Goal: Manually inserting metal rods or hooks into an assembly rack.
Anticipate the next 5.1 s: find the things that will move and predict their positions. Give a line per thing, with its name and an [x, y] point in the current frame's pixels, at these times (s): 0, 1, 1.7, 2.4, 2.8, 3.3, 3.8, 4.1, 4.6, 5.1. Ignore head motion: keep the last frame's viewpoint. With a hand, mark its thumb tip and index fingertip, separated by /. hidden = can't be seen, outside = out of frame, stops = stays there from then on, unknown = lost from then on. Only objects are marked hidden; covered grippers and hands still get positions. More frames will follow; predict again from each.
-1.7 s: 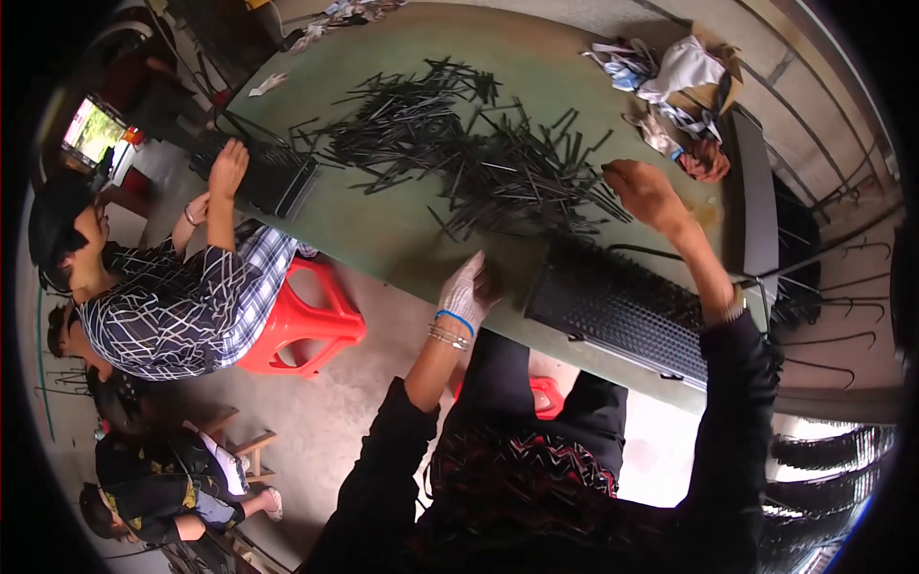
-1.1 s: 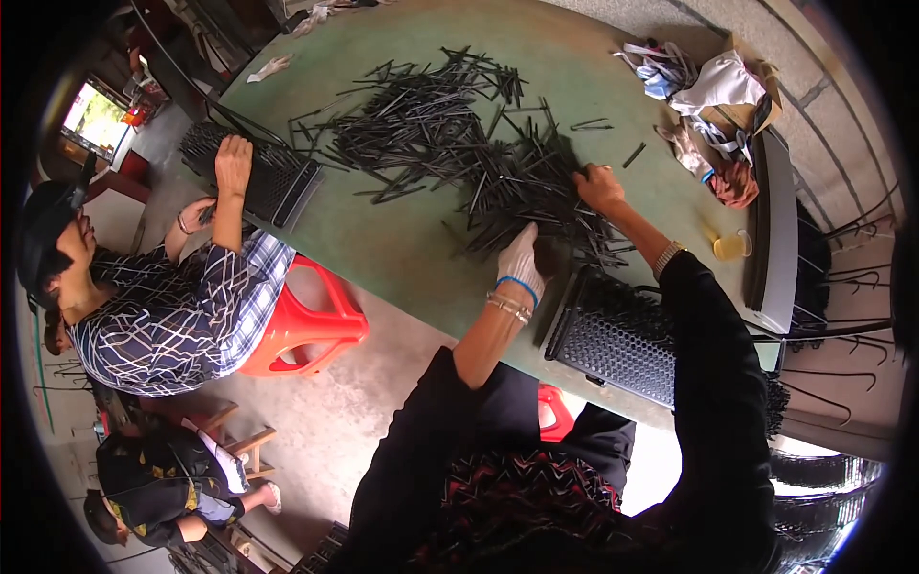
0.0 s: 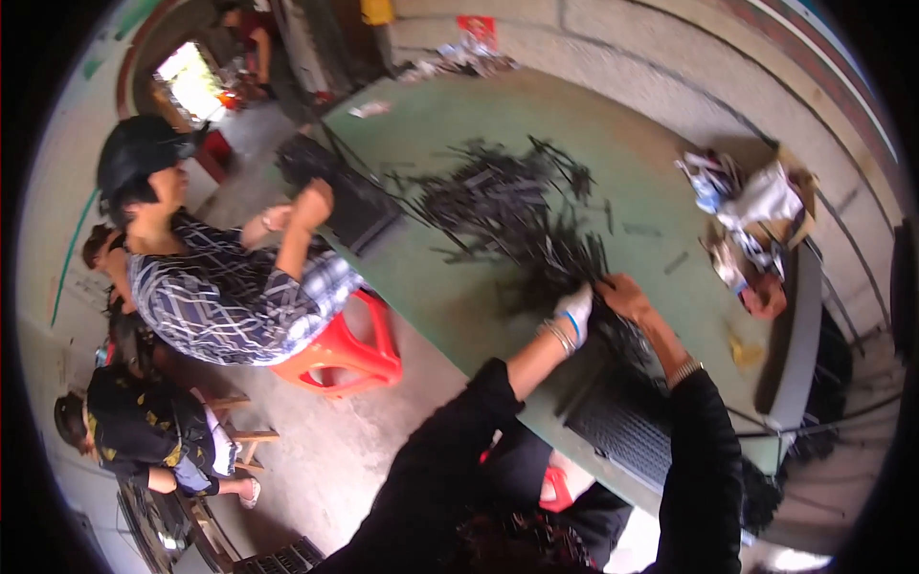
bundle of thin black rods: hidden [599, 271] [593, 262] [583, 293] [531, 263] [529, 269] [559, 275] [546, 260] [567, 306] [563, 300]
left hand: [584, 275]/[589, 294] [606, 236]/[615, 246] [577, 220]/[586, 228] [586, 267]/[595, 272] [521, 221]/[524, 229] [524, 233]/[528, 239] [547, 234]/[550, 240] [529, 224]/[535, 238] [565, 274]/[578, 276] [557, 308]/[562, 297]
right hand: [593, 282]/[598, 285] [604, 312]/[601, 259] [612, 294]/[615, 294] [593, 288]/[604, 290] [585, 329]/[577, 311] [584, 312]/[582, 284] [581, 292]/[578, 308] [608, 308]/[607, 324] [581, 302]/[584, 293] [536, 303]/[575, 275]

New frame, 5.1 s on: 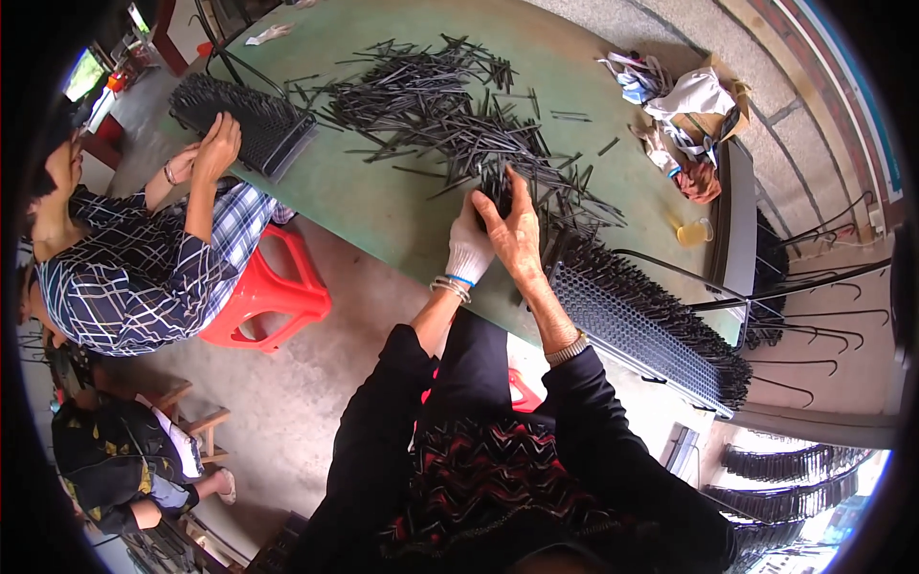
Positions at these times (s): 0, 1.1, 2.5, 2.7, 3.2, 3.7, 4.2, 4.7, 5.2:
bundle of thin black rods: [495, 194] [515, 213] [510, 207] [503, 204] [490, 212] [503, 247] [531, 329] [553, 349] [551, 349]
left hand: [488, 204]/[490, 193] [533, 233]/[509, 202] [524, 220]/[504, 200] [521, 217]/[499, 196] [504, 199]/[500, 196] [502, 221]/[512, 220] [549, 323]/[553, 327] [570, 358]/[575, 353] [568, 356]/[575, 349]
right hand: [472, 198]/[507, 166] [527, 174]/[529, 171] [540, 229]/[552, 222] [587, 235]/[591, 208] [643, 275]/[631, 264] [603, 259]/[603, 250] [582, 282]/[582, 267] [587, 312]/[582, 314] [585, 315]/[581, 318]

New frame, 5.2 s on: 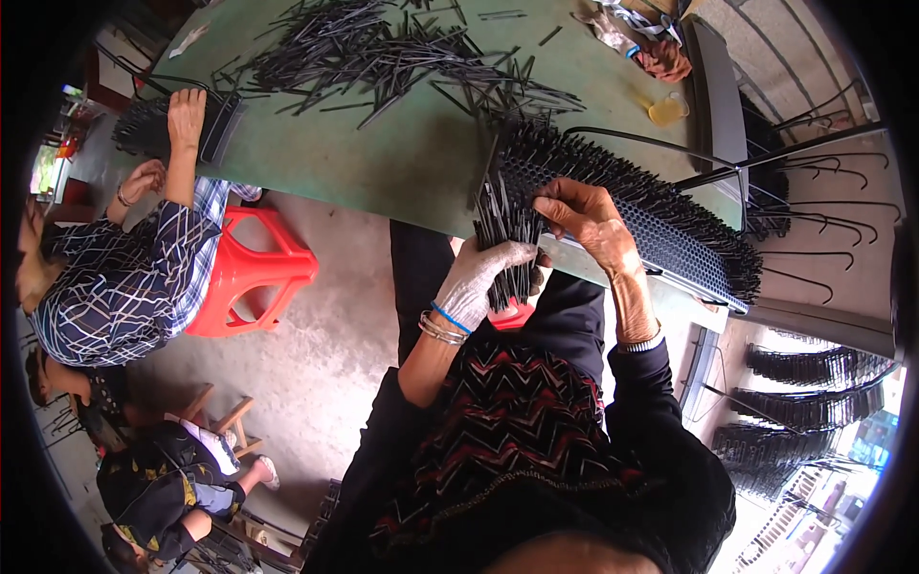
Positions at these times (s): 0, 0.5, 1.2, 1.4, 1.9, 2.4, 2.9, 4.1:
bundle of thin black rods: [508, 244] [510, 245] [513, 258] [513, 258] [520, 259] [528, 264] [530, 264] [541, 281]
left hand: [527, 247]/[539, 241] [527, 251]/[537, 246] [530, 262]/[538, 261] [530, 263]/[538, 260] [538, 265]/[544, 264] [546, 270]/[552, 270] [549, 267]/[554, 270] [560, 287]/[563, 293]
right hand: [538, 199]/[538, 205] [550, 188]/[548, 191] [562, 136]/[566, 131] [549, 138]/[550, 132] [527, 150]/[531, 131] [546, 201]/[542, 197] [578, 147]/[583, 146] [548, 208]/[545, 205]

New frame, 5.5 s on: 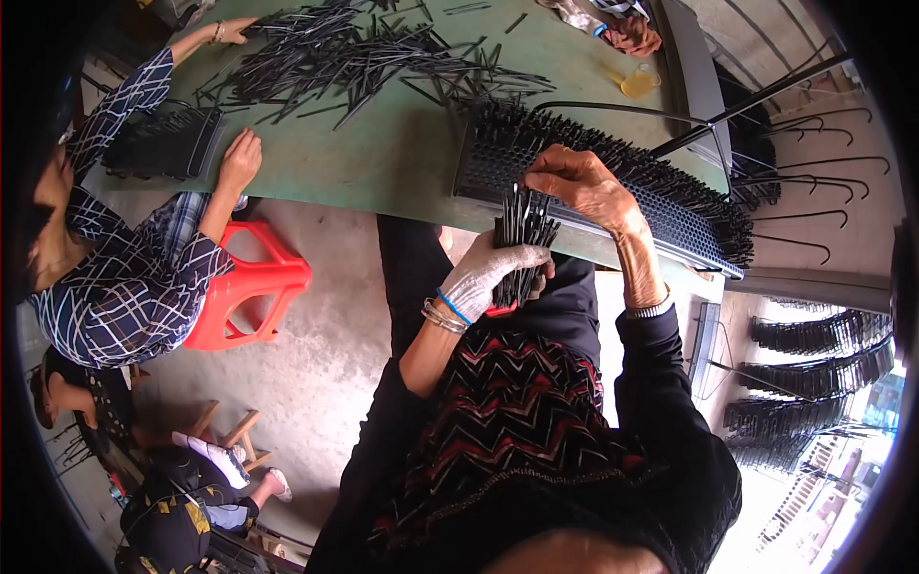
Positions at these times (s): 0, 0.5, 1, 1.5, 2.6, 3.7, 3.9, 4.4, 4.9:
bundle of thin black rods: [523, 247] [509, 234] [514, 241] [520, 249] [520, 250] [504, 195] [511, 163] [509, 193] [506, 190]
left hand: [541, 250]/[542, 257] [530, 232]/[534, 237] [535, 243]/[540, 249] [539, 248]/[542, 255] [542, 251]/[543, 259] [502, 179]/[519, 176] [516, 156]/[527, 151] [526, 183]/[533, 184] [522, 183]/[526, 189]
right hand: [528, 181]/[528, 179] [569, 120]/[570, 122] [525, 137]/[527, 127] [563, 148]/[560, 148] [580, 149]/[577, 152] [596, 156]/[564, 136] [578, 172]/[553, 134] [528, 163]/[531, 168] [526, 164]/[534, 169]

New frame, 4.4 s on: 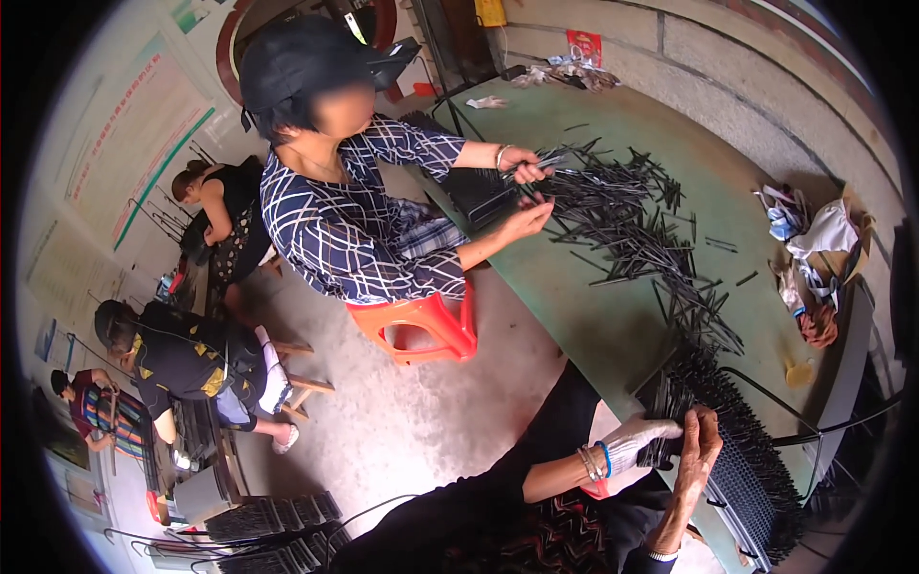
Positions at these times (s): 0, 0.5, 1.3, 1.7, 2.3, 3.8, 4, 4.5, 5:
bundle of thin black rods: [661, 426] [660, 420] [672, 405] [673, 386] [680, 404] [668, 410] [670, 411] [676, 415] [677, 416]
left hand: [677, 427]/[680, 430] [674, 424]/[673, 429] [686, 409]/[685, 413] [684, 399]/[684, 398] [689, 415]/[687, 416] [685, 418]/[683, 421] [686, 416]/[684, 420] [690, 421]/[691, 423] [691, 418]/[696, 418]
right hand: [689, 413]/[688, 418] [687, 410]/[689, 417] [699, 392]/[701, 400] [696, 387]/[699, 383] [717, 399]/[714, 395] [731, 373]/[736, 362] [731, 374]/[738, 360] [707, 408]/[706, 404] [756, 386]/[759, 385]

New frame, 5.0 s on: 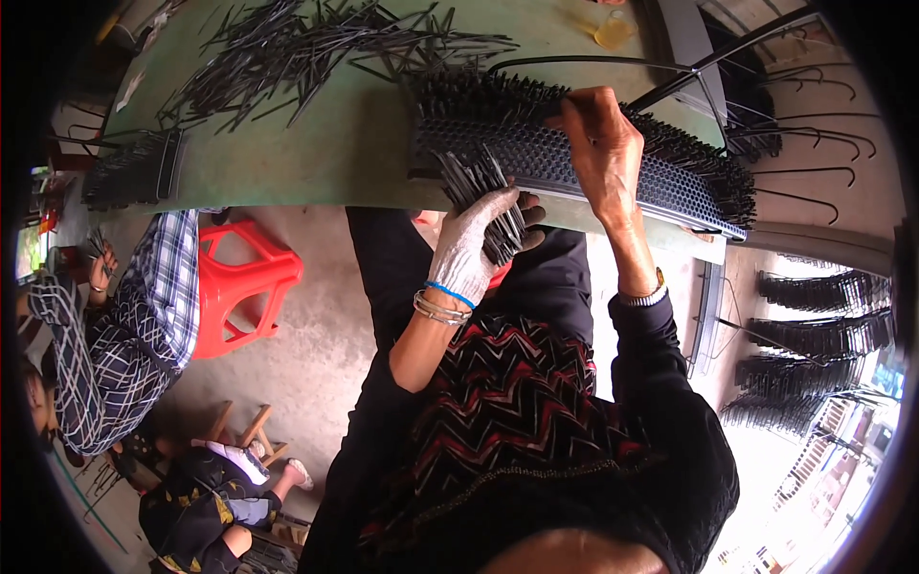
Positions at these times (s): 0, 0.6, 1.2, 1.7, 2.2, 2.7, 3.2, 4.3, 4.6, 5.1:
bundle of thin black rods: [485, 204] [480, 205] [491, 213] [490, 210] [495, 210] [493, 211] [498, 216] [508, 212] [511, 210] [514, 216]
left hand: [506, 194]/[513, 188] [504, 194]/[509, 195] [514, 204]/[521, 202] [514, 198]/[520, 199] [520, 201]/[523, 200] [512, 199]/[522, 196] [520, 206]/[528, 209] [531, 200]/[538, 201] [532, 201]/[538, 201] [536, 204]/[542, 208]
right hand: [568, 106]/[572, 101] [544, 115]/[541, 101] [513, 170]/[518, 169] [536, 162]/[527, 158] [542, 170]/[539, 165] [608, 113]/[611, 106] [580, 115]/[586, 106] [612, 125]/[619, 117] [598, 121]/[602, 112] [595, 119]/[601, 110]

